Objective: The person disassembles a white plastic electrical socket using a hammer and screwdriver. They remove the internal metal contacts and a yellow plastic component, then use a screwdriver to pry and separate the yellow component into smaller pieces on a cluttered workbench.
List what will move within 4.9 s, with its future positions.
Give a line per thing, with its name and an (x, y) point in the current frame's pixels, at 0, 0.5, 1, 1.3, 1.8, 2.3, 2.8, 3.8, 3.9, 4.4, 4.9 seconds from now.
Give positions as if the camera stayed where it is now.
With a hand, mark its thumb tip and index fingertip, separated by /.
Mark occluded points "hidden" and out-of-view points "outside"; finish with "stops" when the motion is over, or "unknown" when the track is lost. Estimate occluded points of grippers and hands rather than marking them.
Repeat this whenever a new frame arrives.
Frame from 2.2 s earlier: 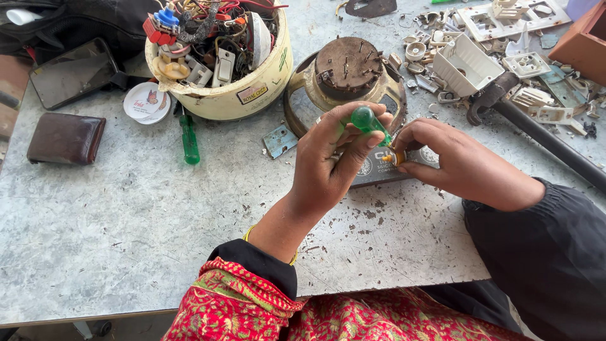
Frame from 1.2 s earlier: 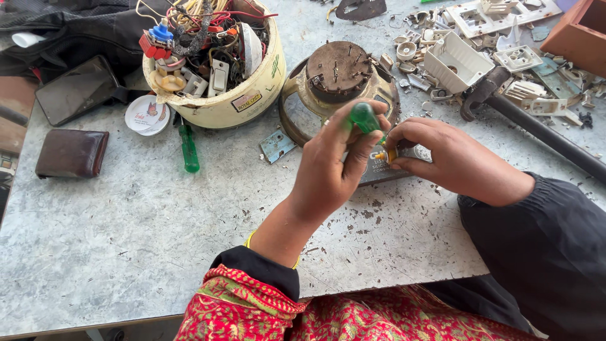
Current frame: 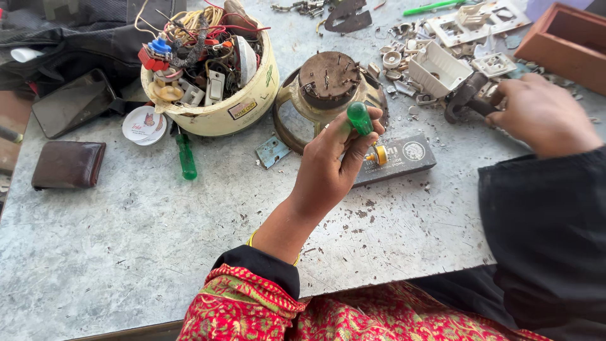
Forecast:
green-handled screwdriver: (363, 127) (368, 128) (375, 135) (370, 129) (383, 155) (377, 154) stops
claw hammer with dark handle: (507, 121) (545, 106) (601, 96) (539, 170) (492, 161) stops
small yellow rotary switch component: (378, 154) (378, 154) (378, 154) (378, 154) (429, 230) (386, 124) (386, 138) (388, 141) (388, 141) (382, 140) (388, 133)
left hand: (374, 136)/(376, 113) (378, 138)/(382, 113) (385, 150)/(388, 128) (380, 144)/(375, 120) (380, 165)/(382, 144) (380, 155)/(376, 119) (384, 152)/(376, 133) (385, 153)/(385, 133) (386, 151)/(383, 128) (386, 153)/(379, 127) (378, 161)/(374, 136)
right hand: (486, 119)/(502, 101) (500, 95)/(522, 87) (545, 137)/(545, 90) (488, 151)/(492, 120) (423, 246)/(415, 218) (385, 144)/(389, 114) (394, 157)/(385, 123) (394, 161)/(389, 127) (393, 160)/(390, 130) (390, 159)/(388, 129) (393, 148)/(394, 122)

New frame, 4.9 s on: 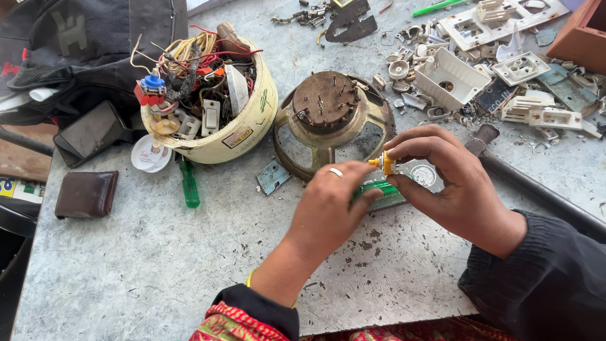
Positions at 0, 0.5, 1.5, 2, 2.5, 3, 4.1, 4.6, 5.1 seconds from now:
green-handled screwdriver: (373, 189) (305, 137) (354, 178) (356, 181) (364, 189) (355, 164) (386, 176) (372, 170) (386, 178)
small yellow rotary switch component: (386, 163) (384, 165) (371, 188) (374, 188) (377, 191) (373, 191) hidden (387, 196) (386, 197)
left hand: (379, 192)/(374, 162) (314, 154)/(309, 134) (355, 185)/(357, 158) (355, 186)/(358, 161) (364, 191)/(368, 171) (364, 173)/(372, 154) (393, 187)/(399, 165) (381, 184)/(387, 159) (395, 188)/(401, 162)
right hand: (393, 181)/(391, 154) (389, 184)/(377, 156) (378, 203)/(366, 169) (379, 204)/(367, 172) (379, 204)/(369, 180) (380, 206)/(367, 181) (383, 211)/(373, 181) stops

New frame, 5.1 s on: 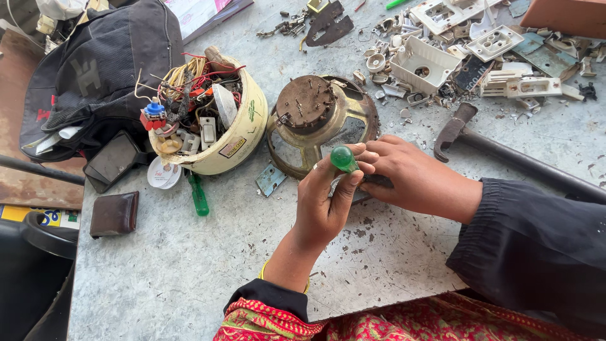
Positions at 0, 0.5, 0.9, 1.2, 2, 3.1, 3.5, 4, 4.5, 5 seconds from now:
green-handled screwdriver: (347, 163) (358, 152) (341, 148) (329, 159) (314, 180) (322, 180) (321, 179) (284, 194) (261, 198) (260, 203)
claw hammer with dark handle: (509, 156) (509, 156) (509, 156) (509, 156) (544, 86) (431, 125) (442, 112) (514, 143) (488, 138) (488, 138)
small yellow rotary switch component: (356, 181) (355, 182) (355, 183) hidden hidden hidden (346, 189) (346, 189) (347, 158) (348, 170)
left hand: (358, 171)/(361, 147) (364, 161)/(363, 138) (356, 159)/(358, 137) (350, 160)/(355, 139) (350, 165)/(353, 141) (355, 164)/(358, 142) (353, 162)/(357, 143) (333, 173)/(337, 164) (312, 172)/(316, 160) (218, 183)/(259, 210)
right hand: (364, 193)/(349, 170) (365, 191)/(352, 169) (365, 195)/(346, 166) (377, 182)/(365, 144) (472, 130)/(471, 109) (377, 171)/(365, 119) (406, 145)/(400, 95) (440, 141)/(445, 117) (357, 173)/(348, 135) (360, 180)/(340, 154)

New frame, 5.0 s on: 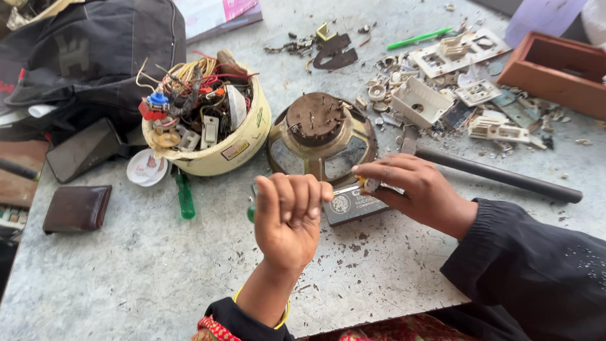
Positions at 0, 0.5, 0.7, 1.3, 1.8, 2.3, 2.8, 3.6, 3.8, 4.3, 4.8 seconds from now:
green-handled screwdriver: (298, 201) (295, 194) (328, 193) (312, 203) (326, 243) (326, 243) (326, 243) (326, 243) (326, 243) (331, 247) (330, 257)
left hand: (250, 178)/(283, 211) (332, 174)/(328, 189) (357, 185)/(345, 180) (366, 197)/(363, 171) (359, 191)/(356, 165) (367, 197)/(362, 172) (364, 194)/(363, 175) (361, 196)/(362, 174) (361, 189)/(357, 171) (341, 243)/(337, 228) (332, 271)/(332, 253)
right hand: (369, 196)/(356, 169) (368, 204)/(365, 172) (369, 204)/(371, 176) (372, 202)/(366, 174) (371, 201)/(374, 171) (377, 195)/(376, 185) (381, 194)/(378, 171) (375, 197)/(370, 174) (372, 201)/(363, 167) (370, 209)/(358, 184) (372, 210)/(366, 186)

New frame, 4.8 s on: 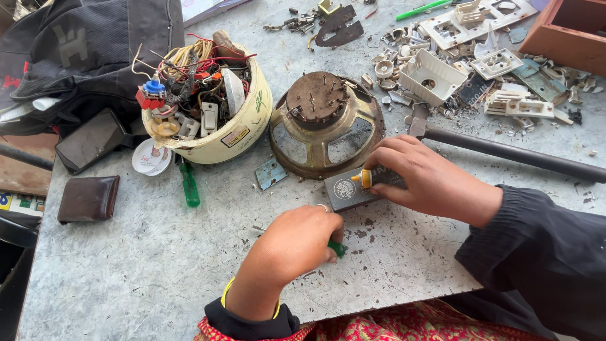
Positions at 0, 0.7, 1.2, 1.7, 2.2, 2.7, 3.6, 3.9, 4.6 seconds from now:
green-handled screwdriver: (329, 245) (320, 165) (344, 169) (365, 168) (365, 171) (365, 171) (367, 171) (368, 172) (375, 145)
left hand: (335, 258)/(334, 239) (304, 171)/(304, 141) (336, 181)/(327, 150) (365, 178)/(367, 156) (364, 178)/(365, 157) (365, 177)/(363, 155) (364, 177)/(361, 152) (365, 179)/(362, 155) (368, 157)/(368, 127)
right hand: (376, 194)/(369, 168) (377, 193)/(366, 170) (373, 197)/(365, 170) (369, 196)/(363, 167) (369, 196)/(368, 168) (370, 196)/(371, 169) (370, 196)/(370, 168) (372, 197)/(370, 169) (389, 177)/(381, 142)

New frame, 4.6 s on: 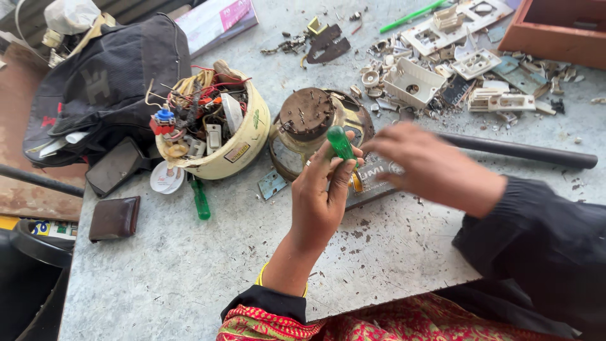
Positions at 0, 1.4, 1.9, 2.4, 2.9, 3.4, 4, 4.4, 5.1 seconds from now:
green-handled screwdriver: (344, 149) (226, 148) (234, 144) (247, 149) (293, 160) (301, 167) (303, 168) (313, 171) (326, 181)
small yellow rotary switch component: (357, 182) (357, 182) (296, 213) (338, 178) (351, 189) stops
left hand: (351, 161)/(348, 133) (243, 160)/(229, 135) (248, 155)/(238, 137) (263, 160)/(251, 143) (304, 171)/(293, 150) (312, 175)/(300, 154) (317, 176)/(306, 157) (324, 181)/(314, 160) (336, 188)/(331, 163)
right hand: (380, 179)/(369, 146) (319, 196)/(312, 176) (295, 221)/(283, 203) (341, 190)/(327, 166) (359, 203)/(347, 179) (356, 204)/(344, 181) (356, 201)/(343, 178) (355, 202)/(346, 179) (352, 204)/(344, 173)

